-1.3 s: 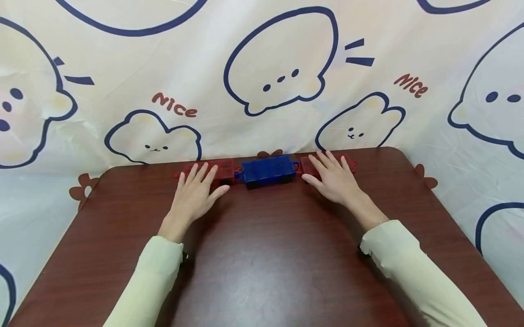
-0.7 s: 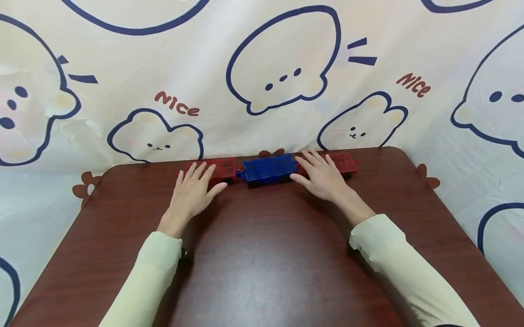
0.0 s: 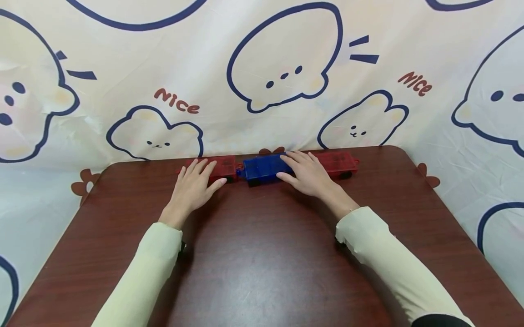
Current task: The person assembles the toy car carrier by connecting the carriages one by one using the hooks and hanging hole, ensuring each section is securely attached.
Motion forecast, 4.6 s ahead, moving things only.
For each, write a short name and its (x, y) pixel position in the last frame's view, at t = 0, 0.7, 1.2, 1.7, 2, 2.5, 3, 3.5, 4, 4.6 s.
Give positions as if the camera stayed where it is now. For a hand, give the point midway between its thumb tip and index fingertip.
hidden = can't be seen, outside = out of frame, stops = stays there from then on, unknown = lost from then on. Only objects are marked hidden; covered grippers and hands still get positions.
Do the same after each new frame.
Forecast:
right hand: (274, 166) (261, 167) (256, 169) (250, 168) stops

